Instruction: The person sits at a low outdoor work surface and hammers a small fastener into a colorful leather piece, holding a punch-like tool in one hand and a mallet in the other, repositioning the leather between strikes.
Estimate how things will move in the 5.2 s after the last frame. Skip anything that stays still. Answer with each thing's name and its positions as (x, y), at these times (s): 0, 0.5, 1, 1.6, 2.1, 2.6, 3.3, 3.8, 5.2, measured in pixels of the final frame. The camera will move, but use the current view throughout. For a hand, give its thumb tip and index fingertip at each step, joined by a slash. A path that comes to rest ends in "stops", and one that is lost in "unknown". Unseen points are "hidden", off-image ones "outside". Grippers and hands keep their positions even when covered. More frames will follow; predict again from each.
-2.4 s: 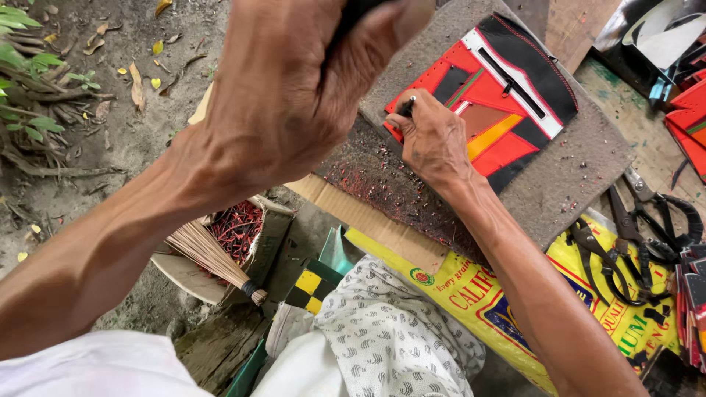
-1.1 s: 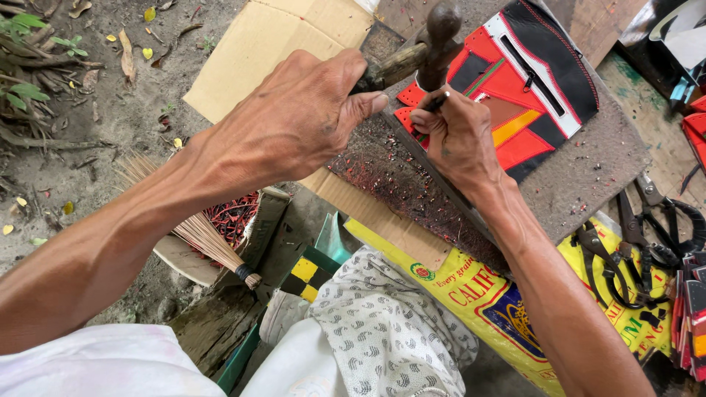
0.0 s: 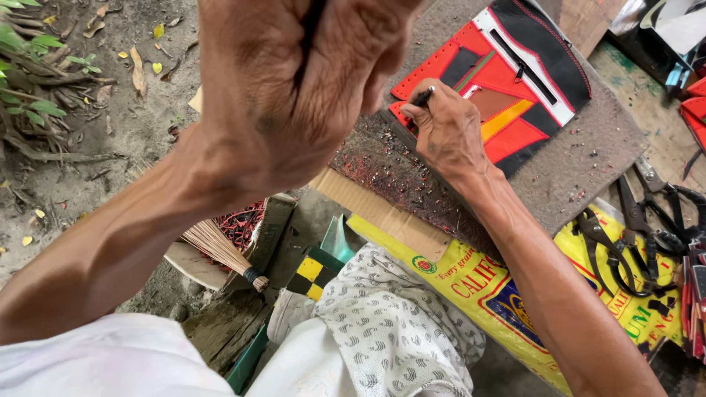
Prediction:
ball-peen hammer with wooden handle: (314, 20) (375, 91) (383, 99) (384, 95) (415, 66) (417, 89) (382, 70) (383, 77) (388, 111)
dark metal hole punch: (420, 99) (429, 101) (450, 107) (446, 106) (431, 107) (426, 110) (423, 105) (427, 109) (449, 114)
left hand: (403, 73)/(369, 64) (364, 118)/(331, 120) (368, 128)/(340, 124) (368, 127)/(339, 120) (385, 110)/(351, 103) (405, 106)/(373, 91) (369, 106)/(337, 96) (360, 116)/(332, 113) (367, 140)/(347, 134)
right hand: (404, 100)/(415, 103) (411, 96)/(417, 97) (432, 107)/(435, 113) (430, 105)/(434, 111) (416, 112)/(424, 110) (415, 109)/(419, 106) (411, 112)/(421, 110) (412, 114)/(422, 112) (434, 115)/(438, 117)

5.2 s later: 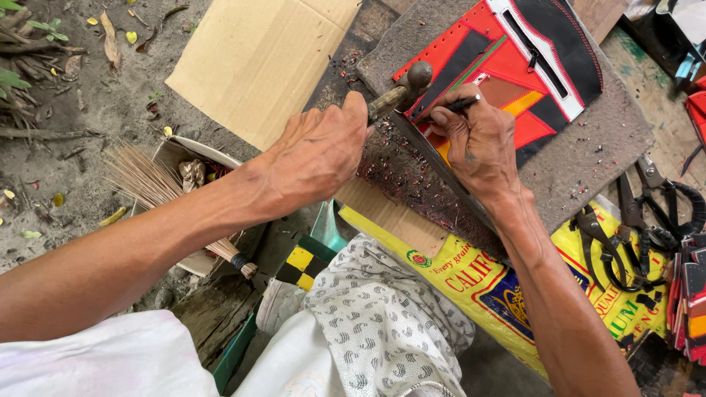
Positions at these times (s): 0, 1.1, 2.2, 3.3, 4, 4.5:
ball-peen hammer with wooden handle: (389, 100) (452, 64) (394, 73) (383, 101) (408, 115) (399, 72)
dark metal hole punch: (455, 106) (436, 97) (432, 100) (441, 102) (489, 128) (471, 115)
left hand: (366, 131)/(344, 124) (430, 104)/(386, 83) (374, 110)/(334, 101) (364, 126)/(334, 120) (384, 145)/(362, 135) (379, 110)/(355, 107)
right hand: (438, 106)/(442, 108) (421, 103)/(427, 100) (420, 105)/(428, 103) (426, 104)/(431, 101) (480, 121)/(475, 124) (457, 111)/(457, 115)

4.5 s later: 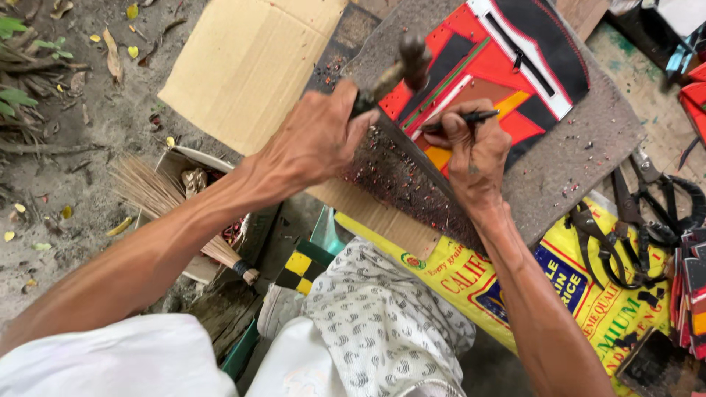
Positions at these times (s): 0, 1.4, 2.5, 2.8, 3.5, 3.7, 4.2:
ball-peen hammer with wooden handle: (387, 81) (430, 65) (414, 26) (408, 27) (419, 38) (417, 36) (425, 43)
dark metal hole punch: (461, 120) (502, 128) (466, 105) (465, 106) (462, 107) (462, 108) (470, 107)
left hand: (368, 118)/(345, 116) (405, 130)/(399, 94) (399, 92)/(399, 69) (398, 90)/(399, 66) (404, 112)/(392, 73) (407, 109)/(391, 73) (427, 115)/(394, 66)
right hand: (447, 117)/(448, 121) (496, 120)/(491, 120) (465, 95)/(460, 103) (465, 96)/(460, 102) (461, 97)/(456, 104) (460, 97)/(455, 104) (472, 95)/(464, 102)

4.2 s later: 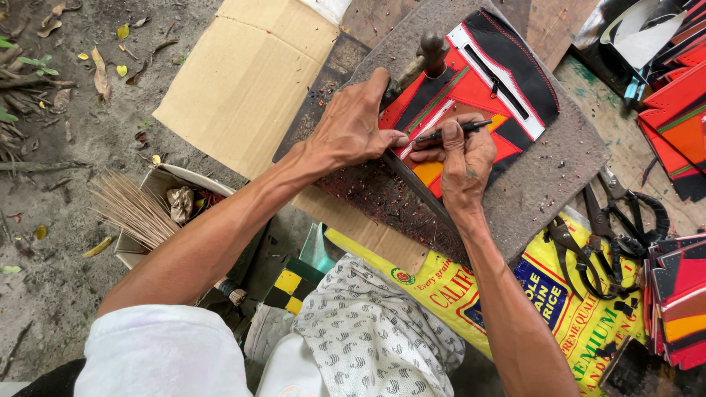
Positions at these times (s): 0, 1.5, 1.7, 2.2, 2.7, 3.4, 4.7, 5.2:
ball-peen hammer with wooden handle: (409, 73) (386, 50) (373, 59) (371, 75) (418, 115) (408, 119) (370, 136) (379, 139)
dark metal hole punch: (452, 131) (434, 127) (435, 126) (433, 125) (420, 129) hidden (440, 126) (439, 135)
left hand: (413, 138)/(381, 93) (378, 95)/(344, 91) (364, 105)/(329, 102) (361, 125)/(325, 122) (405, 152)/(363, 143) (392, 150)/(353, 138) (354, 165)/(327, 160) (363, 168)/(335, 165)
right hand: (453, 120)/(447, 126) (419, 130)/(422, 135) (420, 128)/(423, 133) (415, 128)/(421, 133) (405, 132)/(413, 132) (398, 126)/(406, 126) (418, 124)/(424, 137) (425, 134)/(424, 140)

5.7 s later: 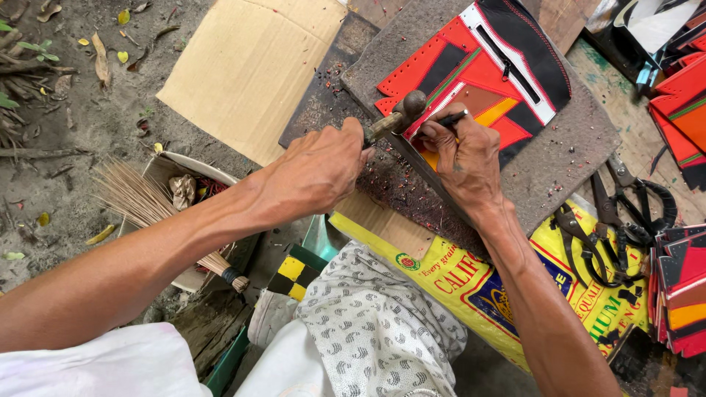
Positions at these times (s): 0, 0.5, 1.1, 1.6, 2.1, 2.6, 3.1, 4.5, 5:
ball-peen hammer with wooden handle: (387, 124) (388, 98) (436, 78) (421, 84) (395, 103) (369, 124) (391, 134) (385, 94) (434, 92)
dark metal hole punch: (446, 121) (433, 120) (425, 120) (421, 115) (435, 115) (449, 115) (467, 135) (441, 128) (431, 119)
left hand: (370, 154)/(341, 149) (368, 131)/(329, 138) (398, 128)/(362, 120) (390, 124)/(363, 115) (388, 135)/(352, 132) (354, 150)/(323, 145) (368, 162)/(344, 151) (375, 119)/(347, 115) (415, 124)/(381, 107)
right hand: (428, 121)/(430, 128) (416, 122)/(421, 121) (412, 124)/(419, 120) (406, 118)/(415, 108) (398, 119)/(416, 113) (434, 105)/(436, 121) (456, 125)/(449, 131) (422, 129)/(427, 134) (416, 121)/(421, 122)

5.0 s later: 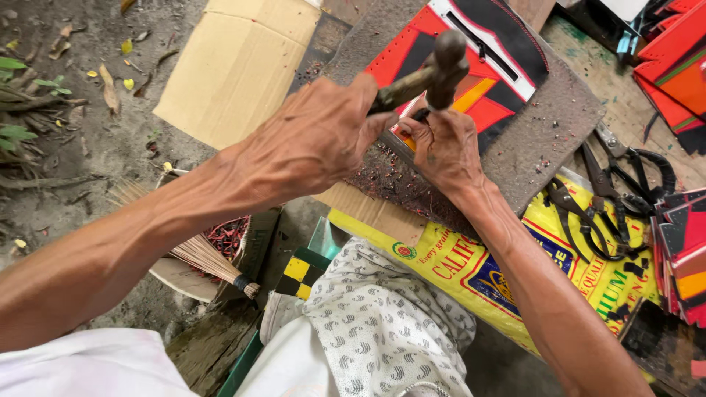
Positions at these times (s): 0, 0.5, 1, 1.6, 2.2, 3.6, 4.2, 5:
ball-peen hammer with wooden handle: (411, 85) (449, 31) (413, 0) (366, 124) (366, 126) (353, 100) (356, 98) (366, 70)
dark metal hole punch: (419, 115) (414, 112) (406, 112) (427, 118) (516, 144) (413, 101) (412, 99) (393, 92)
left hand: (396, 118)/(363, 105) (409, 81)/(369, 71) (443, 3)/outside (350, 150)/(324, 146) (348, 149)/(322, 149) (334, 127)/(314, 125) (337, 127)/(316, 123) (361, 96)/(324, 89)
right hand: (405, 118)/(409, 119) (400, 115)/(407, 119) (391, 118)/(405, 119) (405, 113)/(417, 127) (516, 129)/(511, 137) (402, 99)/(401, 104) (401, 98)/(400, 102) (381, 95)/(380, 91)

